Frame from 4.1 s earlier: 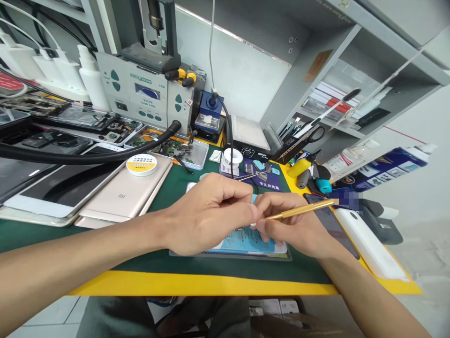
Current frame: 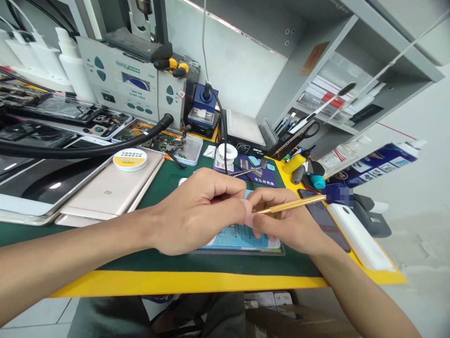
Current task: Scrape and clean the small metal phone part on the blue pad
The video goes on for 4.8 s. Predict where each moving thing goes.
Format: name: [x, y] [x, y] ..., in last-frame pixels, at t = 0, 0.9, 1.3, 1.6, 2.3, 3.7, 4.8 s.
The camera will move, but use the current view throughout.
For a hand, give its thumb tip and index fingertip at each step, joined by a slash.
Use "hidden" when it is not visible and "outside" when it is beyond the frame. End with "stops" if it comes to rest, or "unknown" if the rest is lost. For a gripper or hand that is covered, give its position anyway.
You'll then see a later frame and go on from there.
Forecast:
gold-handled craft knife: [289, 205] [293, 202] [292, 201] [294, 198] [289, 193] [284, 191] [283, 194]
right hand: [246, 225]/[247, 221] [247, 221]/[252, 222] [245, 220]/[251, 216] [245, 218]/[252, 211] [251, 202]/[252, 205] [248, 207]/[256, 212] [245, 209]/[251, 215]

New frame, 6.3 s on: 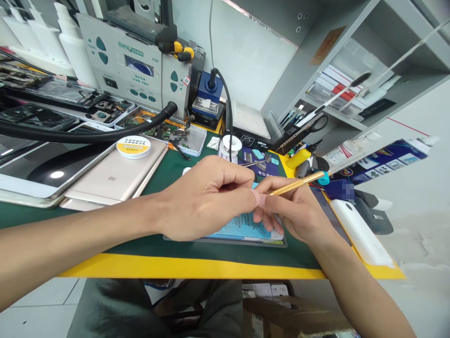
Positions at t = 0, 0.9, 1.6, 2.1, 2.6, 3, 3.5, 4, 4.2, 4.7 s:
gold-handled craft knife: [291, 186] [294, 184] [293, 185] [293, 186] [292, 189] [302, 190] [302, 191] stops
right hand: [251, 197]/[254, 205] [255, 198]/[259, 203] [255, 198]/[258, 203] [251, 201]/[255, 206] [250, 200]/[252, 206] [257, 202]/[260, 207] [257, 203]/[261, 211] [255, 202]/[257, 209] [256, 203]/[258, 211] [253, 202]/[255, 213]

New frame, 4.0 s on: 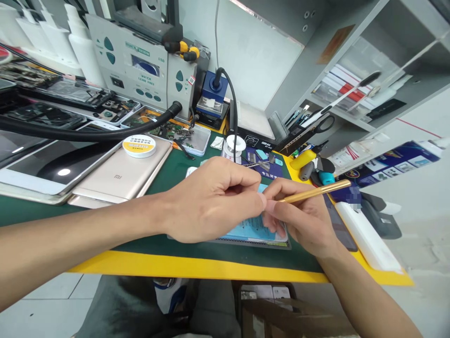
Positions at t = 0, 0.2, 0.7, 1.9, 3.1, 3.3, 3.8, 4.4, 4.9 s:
gold-handled craft knife: [310, 193] [310, 194] [307, 196] [288, 202] [276, 204] [275, 202] [279, 205] [293, 203] [294, 203]
left hand: [261, 202]/[229, 210] [261, 202]/[230, 209] [265, 202]/[231, 211] [261, 189]/[223, 204] [247, 185]/[211, 200] [250, 189]/[212, 202] [252, 185]/[210, 200] [255, 194]/[219, 204] [255, 193]/[219, 204]
right hand: [259, 203]/[262, 211] [260, 204]/[263, 212] [258, 204]/[259, 214] [257, 217]/[259, 214] [249, 218]/[251, 216] [250, 218]/[251, 216] [251, 223]/[253, 219] [254, 217]/[258, 219] [258, 216]/[261, 218]

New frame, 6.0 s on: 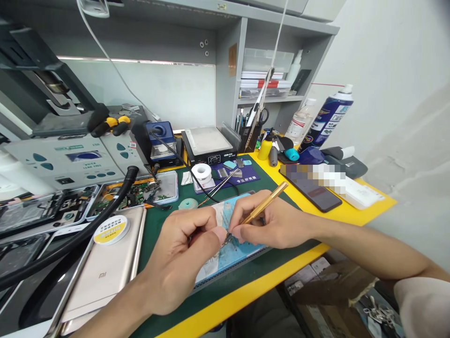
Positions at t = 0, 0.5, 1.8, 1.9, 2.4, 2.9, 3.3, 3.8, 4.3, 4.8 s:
right hand: [236, 238]/[238, 240] [237, 240]/[237, 244] [242, 235]/[242, 236] [242, 234]/[242, 235] [241, 236]/[241, 237] [242, 237]/[241, 238] [242, 238]/[241, 238] [239, 240]/[237, 242] [236, 240]/[235, 246] [238, 230]/[236, 230]

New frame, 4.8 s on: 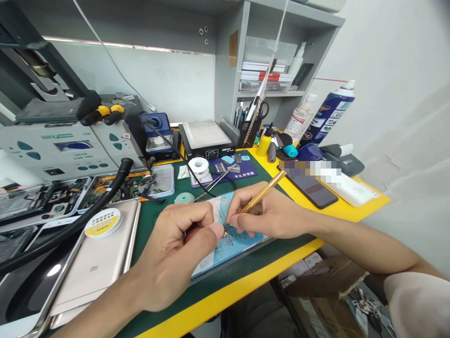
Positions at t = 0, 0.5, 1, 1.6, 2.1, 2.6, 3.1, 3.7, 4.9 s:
right hand: [234, 224]/[232, 224] [233, 227]/[233, 227] [231, 231]/[231, 233] [228, 233]/[230, 235] [230, 235]/[232, 237] [229, 235]/[232, 237] [232, 234]/[230, 233] [235, 229]/[234, 229] [236, 229]/[235, 228]

